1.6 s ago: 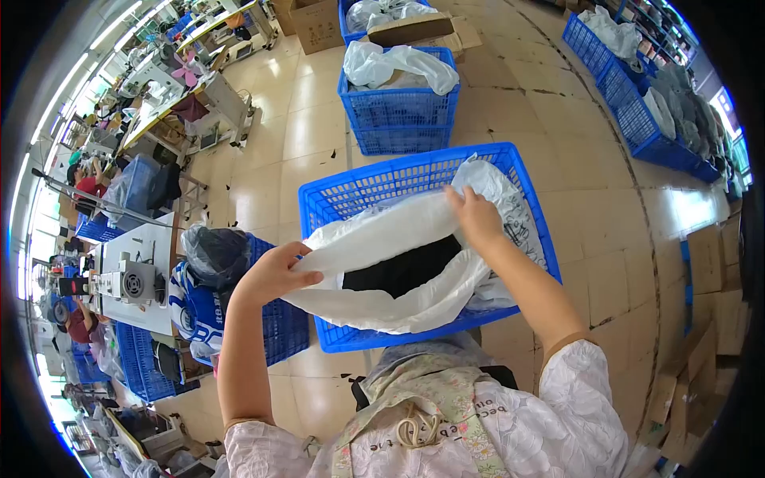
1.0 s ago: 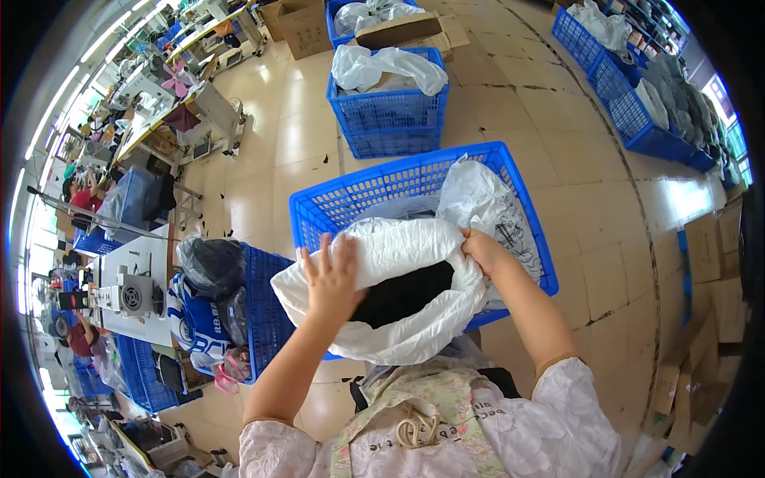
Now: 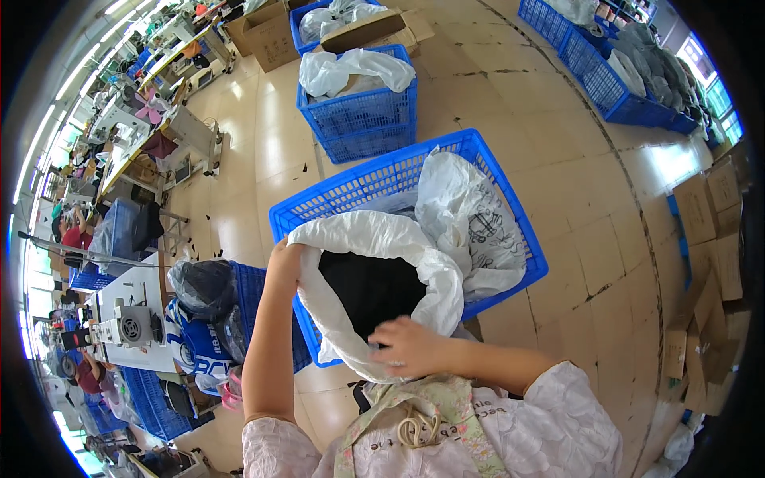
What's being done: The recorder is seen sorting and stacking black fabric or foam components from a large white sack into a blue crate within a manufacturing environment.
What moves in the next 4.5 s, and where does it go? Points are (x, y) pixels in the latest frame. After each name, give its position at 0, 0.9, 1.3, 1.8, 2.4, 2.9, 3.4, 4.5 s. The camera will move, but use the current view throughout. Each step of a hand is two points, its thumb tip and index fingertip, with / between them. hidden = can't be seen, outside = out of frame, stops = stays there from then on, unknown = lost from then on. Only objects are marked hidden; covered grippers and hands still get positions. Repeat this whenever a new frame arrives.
white woven sack: (375, 289) (357, 302) (369, 294) (360, 283) (368, 264) (398, 217) (390, 221) (349, 234)
left hand: (301, 239)/(309, 235) (268, 319)/(267, 312) (307, 316)/(313, 306) (397, 306)/(394, 279) (440, 293)/(424, 256) (369, 371)/(370, 365) (355, 366)/(357, 360) (370, 258)/(378, 260)
right hand: (392, 368)/(376, 359) (385, 382)/(372, 378) (422, 365)/(413, 367) (402, 364)/(406, 349) (446, 252)/(442, 255) (402, 116)/(396, 126) (393, 115)/(389, 128) (337, 199)/(329, 172)

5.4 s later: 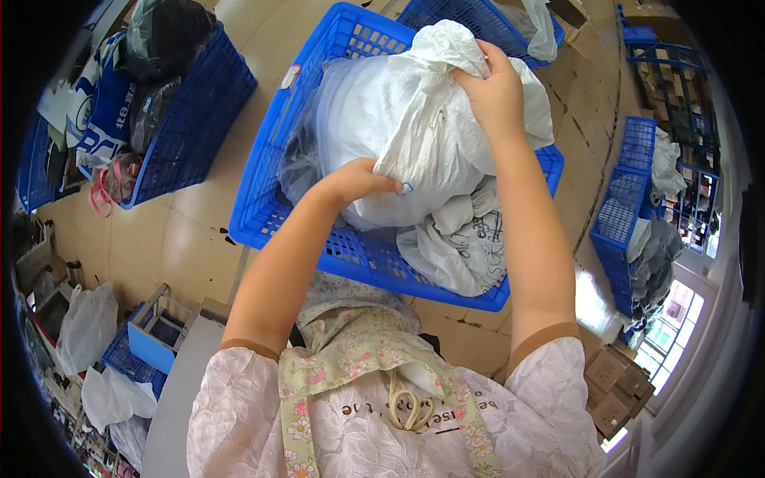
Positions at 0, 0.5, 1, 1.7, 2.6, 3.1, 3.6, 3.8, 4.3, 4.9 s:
white woven sack: (424, 125) (414, 130) (412, 133) stops
right hand: (452, 67)/(470, 44) (433, 67)/(452, 43) (433, 67)/(450, 44) unknown

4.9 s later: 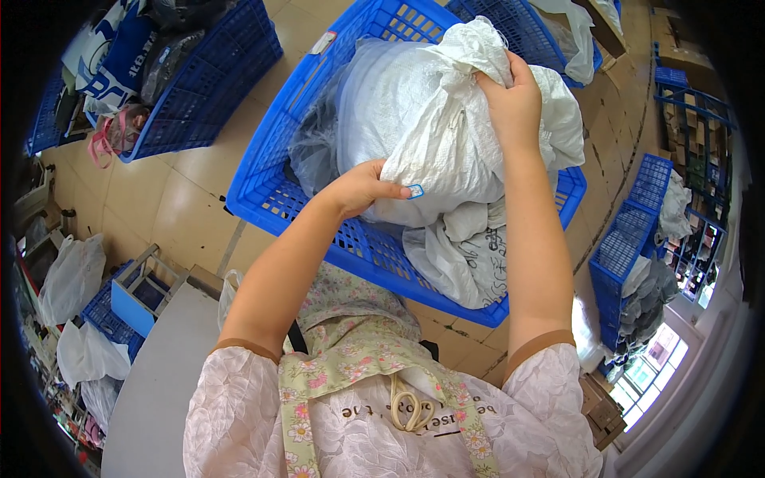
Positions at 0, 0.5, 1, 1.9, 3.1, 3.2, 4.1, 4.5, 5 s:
left hand: (411, 195)/(418, 174) (407, 195)/(416, 175) (406, 194)/(416, 177) (407, 195)/(415, 180) (405, 194)/(413, 179) (405, 195)/(413, 179) (405, 195)/(413, 180) (400, 195)/(409, 178) (394, 190)/(407, 185)
right hand: (475, 71)/(493, 50) (499, 121)/(528, 80) (488, 141)/(517, 104) (484, 143)/(509, 110) (483, 142)/(505, 115) unknown

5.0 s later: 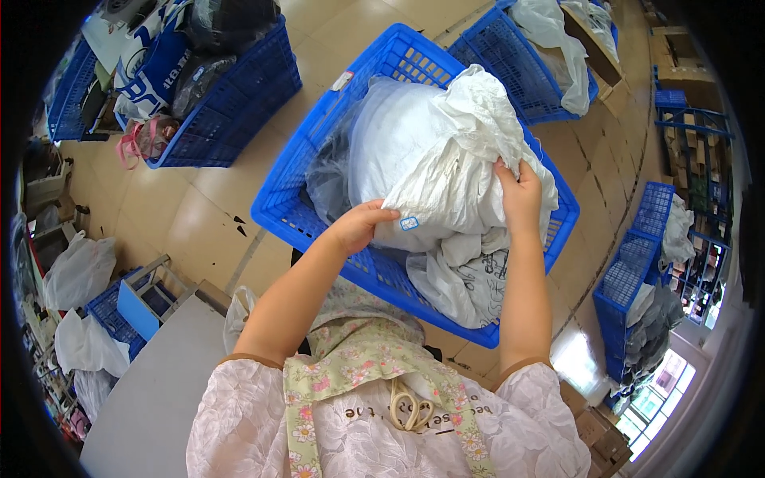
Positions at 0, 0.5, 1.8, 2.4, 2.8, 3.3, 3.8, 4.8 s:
white woven sack: (445, 161) (458, 138) (44, 284) (67, 259) (92, 249) (104, 255) (112, 256) (114, 243)
left hand: (396, 211)/(408, 208) (398, 209)/(418, 193) (75, 269)/(74, 246) (89, 265)/(92, 253) (113, 244)/(117, 240) (105, 295)/(104, 297) (122, 264)/(127, 271) (113, 276)/(115, 272)
right hand: (497, 160)/(498, 152) (583, 145)/(585, 124) unknown

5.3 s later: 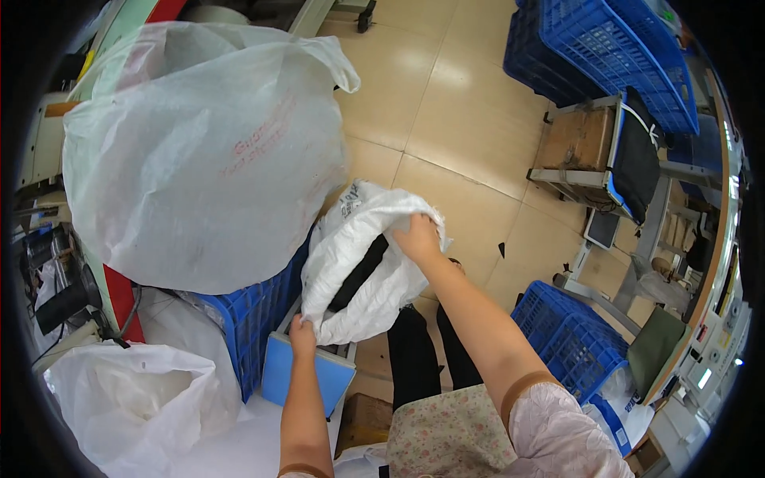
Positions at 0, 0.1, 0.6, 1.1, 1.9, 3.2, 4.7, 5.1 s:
white woven sack: (365, 263) (374, 261) (359, 260) (366, 243) (361, 223) (367, 236) (364, 252) (364, 252)
left hand: (309, 322)/(306, 311) (309, 320)/(302, 307) (336, 291)/(307, 264) (335, 303)/(299, 279) (381, 297)/(349, 286) (389, 285)/(379, 291) (350, 281)/(323, 276) (348, 263)/(343, 254)
right hand: (397, 230)/(411, 207) (397, 255)/(410, 223) (411, 277)/(407, 269) (433, 205)/(431, 198) (389, 228)/(365, 233) (339, 271)/(338, 239) (359, 214)/(347, 212) (352, 212)/(344, 221)

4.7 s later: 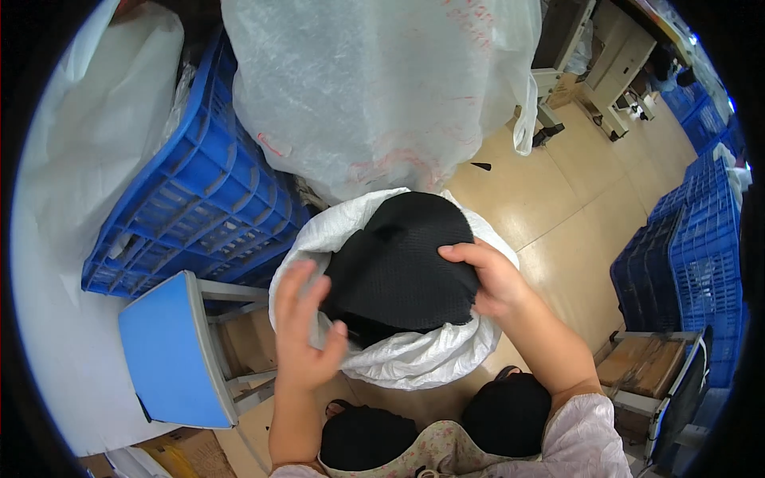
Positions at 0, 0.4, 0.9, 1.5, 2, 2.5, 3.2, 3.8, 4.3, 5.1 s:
left hand: (344, 322)/(322, 276) (381, 290)/(382, 274) (394, 302)/(380, 274) (370, 287)/(378, 277) (382, 301)/(378, 288) (383, 302)/(388, 292) (393, 305)/(398, 279) (393, 304)/(393, 278) (417, 313)/(401, 282) (391, 325)/(385, 277)
right hand: (449, 250)/(427, 239) (445, 238)/(421, 241) (441, 240)/(421, 239) (435, 242)/(416, 241) (434, 243)/(414, 242) (435, 245)/(411, 244) (432, 245)/(413, 244) (430, 241)/(414, 240) (429, 241)/(411, 239) (442, 259)/(408, 246)

